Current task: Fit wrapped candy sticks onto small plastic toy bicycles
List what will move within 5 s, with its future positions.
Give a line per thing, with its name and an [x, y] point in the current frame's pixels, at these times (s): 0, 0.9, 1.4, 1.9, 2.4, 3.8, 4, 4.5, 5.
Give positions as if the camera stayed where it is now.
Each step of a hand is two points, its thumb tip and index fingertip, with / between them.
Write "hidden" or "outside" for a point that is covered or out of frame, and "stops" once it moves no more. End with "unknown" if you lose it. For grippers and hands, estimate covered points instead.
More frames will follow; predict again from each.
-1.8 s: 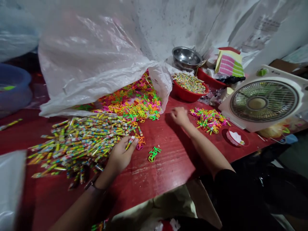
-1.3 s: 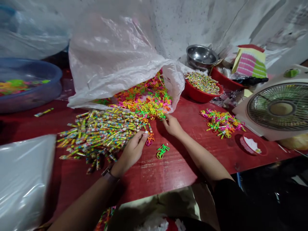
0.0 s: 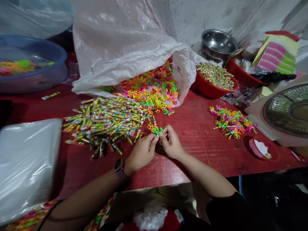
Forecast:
orange bicycle with green and yellow wheels: [168, 111] [168, 111] [170, 115] [165, 124] [159, 128] [157, 130] [157, 130] [156, 129] hidden
wrapped candy stick: hidden hidden hidden [151, 131] [151, 131] [151, 136] [151, 137] [155, 136] [180, 130]
left hand: [158, 138]/[159, 142] [144, 135]/[139, 134] [151, 134]/[148, 137] [155, 130]/[152, 130] [151, 127]/[150, 130] [155, 136]/[155, 139] [156, 137]/[155, 140] [155, 137]/[155, 140] [153, 129]/[153, 132]
right hand: [160, 131]/[163, 134] [199, 116]/[201, 114] [171, 119]/[175, 118] [165, 126]/[164, 118] [158, 130]/[157, 132] [157, 134]/[164, 135] [158, 134]/[163, 136] [155, 131]/[164, 135] unknown

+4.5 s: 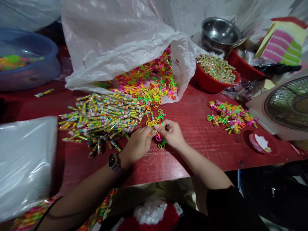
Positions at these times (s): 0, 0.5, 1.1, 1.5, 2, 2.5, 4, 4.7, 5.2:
wrapped candy stick: [154, 132] [178, 126] [206, 120] stops
green bicycle with yellow wheels: [160, 116] [160, 116] [161, 121] [156, 127] [156, 128] [154, 127] [178, 115] stops
wrapped candy stick: hidden [143, 129] [148, 132] [152, 130] [154, 132] [154, 131] [184, 116] stops
orange toy bicycle: [151, 126] [151, 126] hidden hidden hidden hidden [162, 125] [157, 124] [157, 125]
left hand: [153, 134]/[153, 137] [151, 125]/[151, 128] [155, 131]/[152, 128] [156, 132]/[154, 138] [155, 134]/[153, 141] [154, 133]/[154, 140] [151, 129]/[156, 127] [154, 129]/[152, 133] [155, 131]/[153, 135]

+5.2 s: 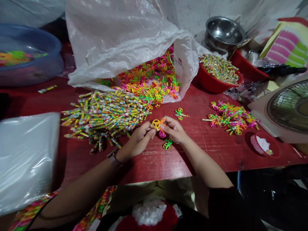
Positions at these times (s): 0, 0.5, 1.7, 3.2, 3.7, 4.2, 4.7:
yellow and green toy bicycle: hidden hidden hidden [154, 126] [157, 127] [152, 127] [169, 118]
wrapped candy stick: hidden hidden hidden [151, 128] [152, 128] [154, 130] [165, 122]
left hand: [156, 130]/[154, 134] [153, 128]/[152, 132] [142, 122]/[146, 119] [156, 129]/[153, 124] [158, 132]/[155, 128] [157, 132]/[153, 122] [151, 126]/[152, 118]
right hand: [160, 127]/[161, 126] [156, 126]/[161, 128] [201, 100]/[202, 96] [159, 124]/[159, 120] [160, 128]/[160, 127] [155, 128]/[160, 128] [178, 116]/[178, 116]

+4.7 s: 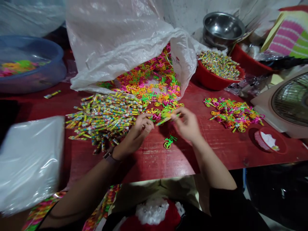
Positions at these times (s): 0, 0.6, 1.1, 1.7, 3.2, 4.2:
green toy bicycle: [169, 142] [165, 140] [155, 134] [153, 133] [148, 135] [149, 131]
left hand: [150, 124]/[151, 117] [165, 144]/[166, 142] [159, 133]/[158, 133] [157, 133]/[159, 128] [155, 132]/[157, 129] [157, 130]/[158, 125]
right hand: [176, 114]/[177, 114] [167, 133]/[168, 131] [162, 129]/[161, 123] [164, 130]/[161, 126] [159, 134]/[156, 135] [159, 133]/[155, 133]

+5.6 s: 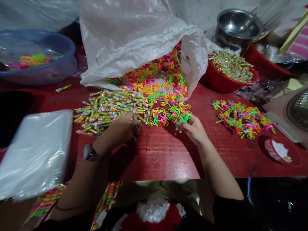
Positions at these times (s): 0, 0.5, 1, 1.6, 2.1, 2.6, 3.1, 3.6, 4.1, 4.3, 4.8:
bright green toy bicycle: hidden [178, 118] [171, 124] [171, 126] [168, 125] [178, 120] hidden hidden hidden hidden hidden
wrapped candy stick: hidden [148, 128] [164, 131] [159, 131] [160, 134] [162, 129] [158, 126] [162, 129] [162, 132] [162, 132] [165, 131]
orange bicycle with pink wheel: hidden hidden hidden hidden hidden hidden [182, 113] [171, 127] [169, 129] [169, 130] [169, 126]
left hand: [134, 126]/[142, 128] [145, 127]/[148, 130] [163, 137]/[163, 141] [162, 135]/[160, 138] [162, 137]/[160, 141] [163, 134]/[164, 137] [160, 129]/[161, 127] [165, 133]/[167, 132] [164, 134]/[164, 138] [163, 134]/[162, 139] [164, 135]/[166, 137]
right hand: [177, 124]/[179, 121] [174, 122]/[179, 118] [171, 125]/[171, 122] [172, 125]/[171, 123] [169, 125]/[168, 126] [179, 118]/[180, 116] [183, 114]/[186, 110] [171, 124]/[168, 120] [168, 125]/[166, 124] [167, 125]/[166, 125] [166, 124]/[164, 124]

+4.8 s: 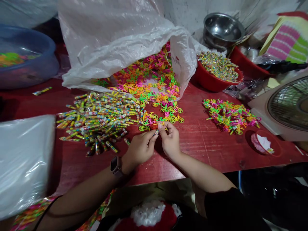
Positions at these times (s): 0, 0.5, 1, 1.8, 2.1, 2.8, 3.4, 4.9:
yellow toy bicycle: hidden [175, 119] [173, 122] [158, 128] [156, 130] [216, 115] [208, 126] [208, 126]
wrapped candy stick: hidden hidden [143, 122] [151, 132] [149, 134] [208, 113] [202, 122] [202, 122]
orange and green toy bicycle: hidden hidden hidden hidden hidden [162, 119] [166, 118] [156, 149]
left hand: [157, 136]/[159, 137] [139, 124]/[139, 121] [145, 124]/[146, 123] [154, 134]/[155, 133] [153, 134]/[154, 134] [130, 120]/[132, 118] [135, 119]/[133, 119] unknown

